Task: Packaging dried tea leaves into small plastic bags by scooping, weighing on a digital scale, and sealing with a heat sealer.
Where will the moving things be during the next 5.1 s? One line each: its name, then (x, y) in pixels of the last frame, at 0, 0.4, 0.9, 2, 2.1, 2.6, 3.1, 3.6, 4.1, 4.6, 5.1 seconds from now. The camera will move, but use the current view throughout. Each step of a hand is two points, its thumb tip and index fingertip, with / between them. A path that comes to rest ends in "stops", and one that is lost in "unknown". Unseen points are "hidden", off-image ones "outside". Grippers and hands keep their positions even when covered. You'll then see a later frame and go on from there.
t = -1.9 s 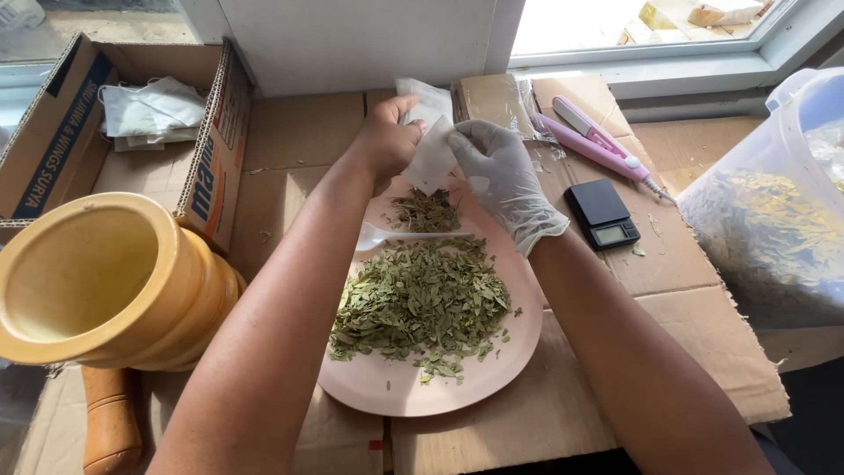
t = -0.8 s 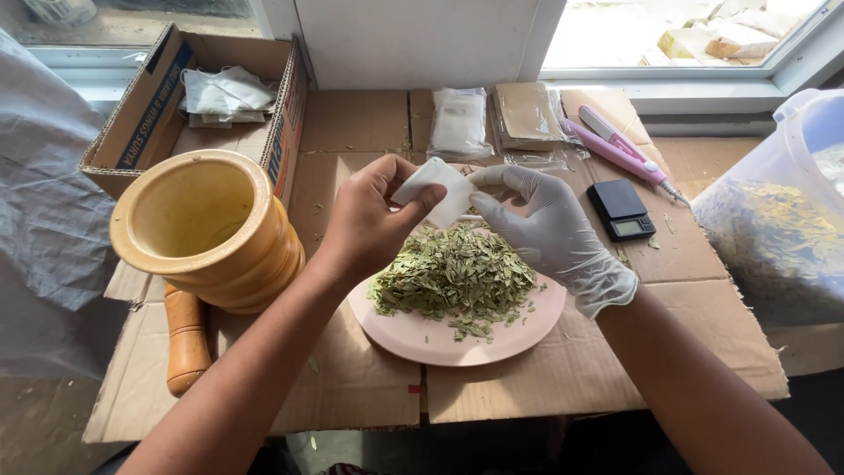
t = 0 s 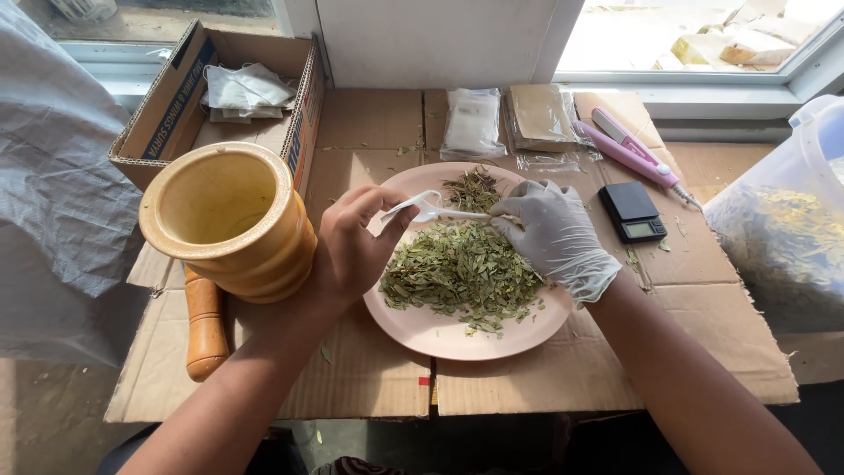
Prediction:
small white tea bag: (402, 206) (390, 203) (392, 206) (393, 206) (392, 201) (388, 193) (402, 202) (418, 226) (414, 228) stops
white plastic spoon: (455, 214) (449, 222) (474, 207) (473, 207) (472, 204) (475, 243) (490, 198) (511, 201) (496, 200) (457, 223) (458, 223)
left hand: (414, 208)/(403, 208) (400, 199)/(390, 208) (403, 205)/(390, 217) (402, 205)/(389, 219) (402, 199)/(383, 217) (397, 197)/(389, 204) (407, 208)/(395, 215) (432, 229)/(416, 232) (415, 227)/(415, 224) (425, 228)/(424, 222) (423, 258)/(430, 203)
right hand: (499, 222)/(491, 219) (506, 241)/(512, 229) (529, 206)/(520, 198) (535, 197)/(523, 194) (532, 195)/(521, 195) (521, 210)/(508, 211) (546, 196)/(539, 183) (586, 177)/(593, 163) (568, 194)/(575, 184) (510, 222)/(513, 207) (515, 219)/(518, 209)

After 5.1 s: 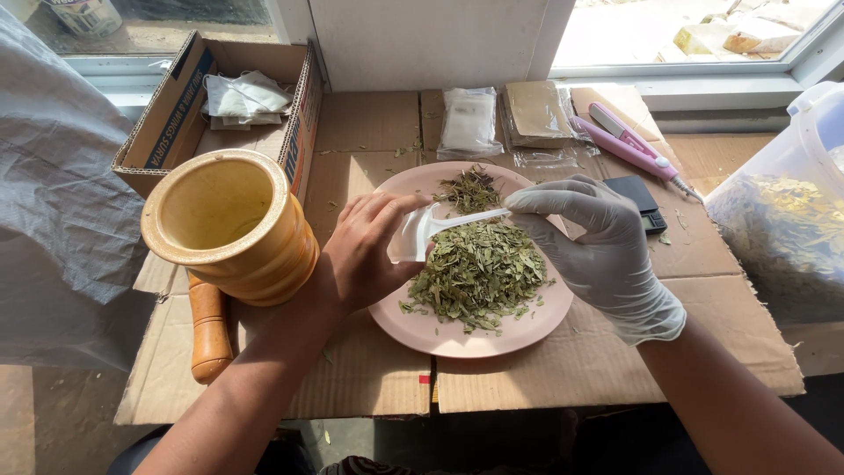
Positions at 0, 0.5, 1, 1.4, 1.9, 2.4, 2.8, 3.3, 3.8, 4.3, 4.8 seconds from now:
white plastic spoon: (451, 222) (439, 244) (450, 223) (496, 212) (563, 190) (547, 200) (517, 220) (520, 215) (517, 216) (527, 200) (509, 210)
left hand: (419, 258)/(425, 203) (436, 251)/(433, 218) (428, 257)/(427, 200) (434, 253)/(418, 199) (431, 246)/(417, 201) (435, 250)/(419, 198) (434, 257)/(428, 204) (435, 257)/(425, 202) (438, 256)/(429, 201) (442, 258)/(433, 202) (445, 264)/(438, 212)
right hand: (506, 217)/(509, 207) (473, 252)/(470, 246) (502, 221)/(495, 213) (562, 186)/(565, 173) (618, 157)/(611, 165) (601, 164)/(593, 167) (556, 185)/(555, 178) (572, 174)/(567, 176) (570, 176)/(564, 176) (595, 162)/(585, 163) (575, 170)/(568, 165)

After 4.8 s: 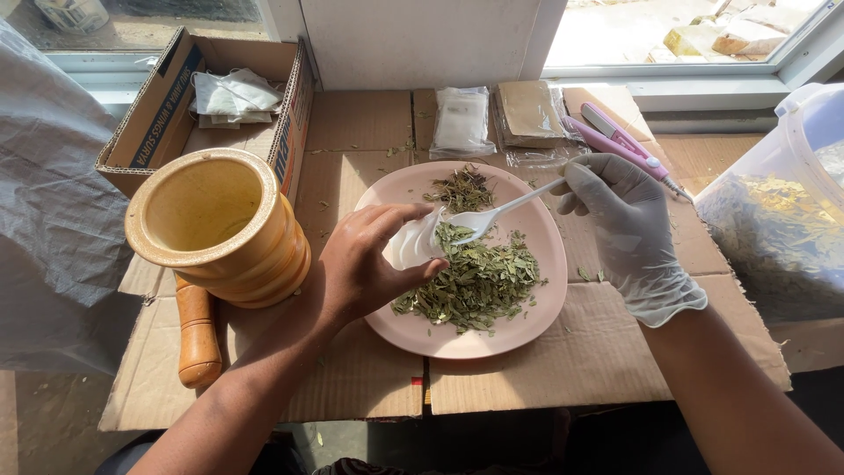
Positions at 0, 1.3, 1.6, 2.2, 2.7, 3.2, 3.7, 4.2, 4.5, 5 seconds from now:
white plastic spoon: (502, 208) (467, 232) (490, 217) (488, 213) (541, 191) (559, 223) (512, 221) (510, 221) (514, 216) (520, 205)
left hand: (439, 264)/(431, 211) (442, 260)/(438, 212) (439, 258)/(433, 207) (445, 251)/(428, 208) (437, 245)/(421, 196) (437, 249)/(418, 193) (436, 253)/(427, 195) stops
right hand: (568, 169)/(561, 164) (508, 229)/(508, 214) (547, 211)/(544, 189) (551, 207)/(543, 190) (617, 157)/(606, 148) (602, 168)/(595, 173) (560, 178)/(556, 178) (556, 178)/(551, 180) (566, 173)/(561, 172) (579, 164)/(573, 163)

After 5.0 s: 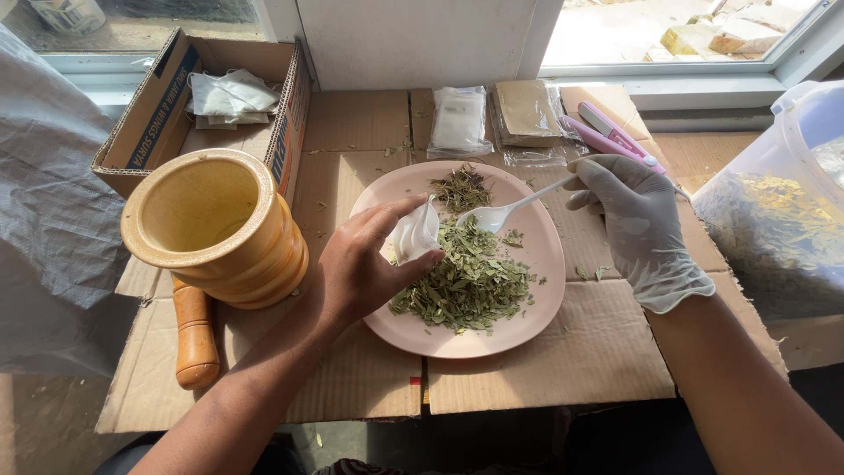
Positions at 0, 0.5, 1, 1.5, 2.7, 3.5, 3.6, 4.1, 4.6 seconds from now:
small white tea bag: (415, 234) (417, 238) (419, 241) (421, 243) (424, 239) (431, 240) (431, 240) (412, 222) (403, 214)
white plastic spoon: (517, 205) (510, 204) (495, 209) (477, 226) (480, 222) (483, 219) (483, 219) (507, 193) (502, 214)
left hand: (431, 257)/(425, 201) (434, 262)/(430, 206) (436, 262)/(431, 208) (439, 266)/(436, 214) (438, 257)/(435, 209) (440, 265)/(437, 209) (438, 263)/(437, 209) (429, 237)/(413, 189) (416, 236)/(387, 168)
right hand: (576, 164)/(570, 162) (577, 165)/(570, 160) (562, 176)/(555, 168) (532, 211)/(535, 193) (546, 208)/(539, 198) (541, 206)/(544, 191) (540, 205)/(545, 190) (591, 170)/(584, 154) (556, 180)/(547, 175)

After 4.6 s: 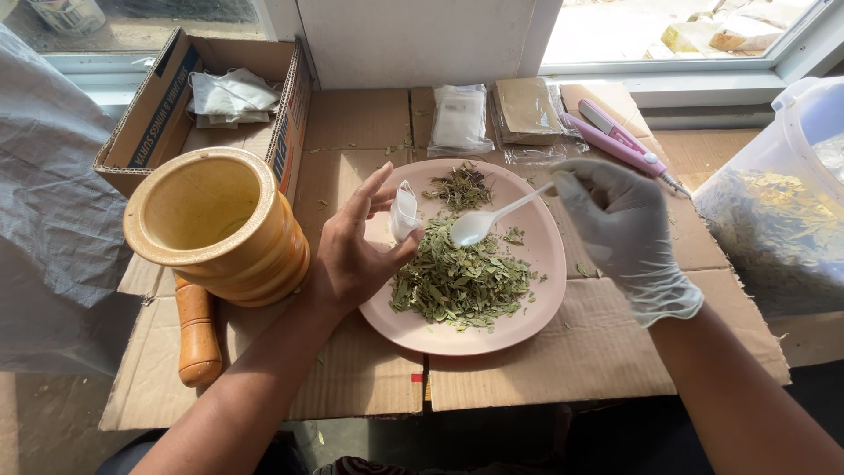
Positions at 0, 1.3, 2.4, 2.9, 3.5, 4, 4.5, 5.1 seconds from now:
small white tea bag: (404, 212) (409, 222) (417, 236) (421, 237) (420, 234) (396, 228) (397, 229) (401, 233)
white plastic spoon: (502, 212) (506, 208) (493, 207) (469, 222) (472, 217) (524, 187) (542, 202) (525, 217)
left hand: (417, 234)/(388, 167) (424, 244)/(402, 168) (431, 259)/(424, 183) (436, 260)/(429, 188) (426, 256)/(423, 196) (413, 250)/(391, 186) (414, 257)/(391, 196) (418, 261)/(394, 192)
right hand: (557, 178)/(548, 173) (569, 166)/(561, 167) (562, 169)/(557, 161) (516, 211)/(517, 195) (522, 218)/(523, 199) (592, 193)/(591, 176) (595, 209)/(594, 193) (583, 213)/(580, 196)

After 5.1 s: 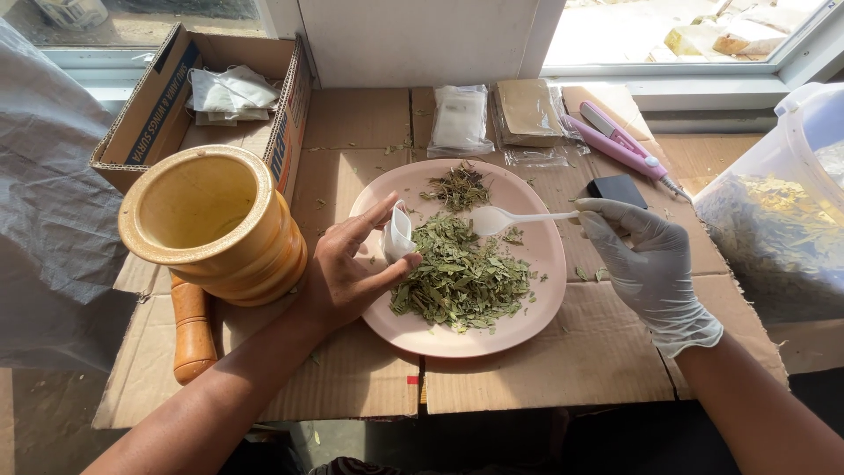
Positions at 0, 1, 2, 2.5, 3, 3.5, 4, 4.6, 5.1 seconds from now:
small white tea bag: (398, 234) (403, 240) (407, 241) (412, 250) (418, 251) (421, 248) (416, 241) (410, 240) (383, 217)
white plastic spoon: (524, 219) (506, 233) (511, 224) (492, 233) (476, 246) (471, 250) (479, 248) (485, 238) (506, 214)
left hand: (415, 262)/(392, 192) (417, 262)/(404, 197) (415, 265)/(409, 205) (424, 277)/(424, 216) (424, 278)/(426, 219) (426, 273)/(429, 218) (425, 261)/(422, 210) (420, 261)/(413, 206) (381, 202)/(403, 188)
right hand: (582, 216)/(580, 199) (569, 217)/(562, 208) (585, 210)/(576, 201) (570, 229)/(564, 211) (532, 255)/(535, 235) (529, 266)/(529, 249) (544, 272)/(550, 256) (551, 266)/(560, 248) (584, 233)/(583, 212)

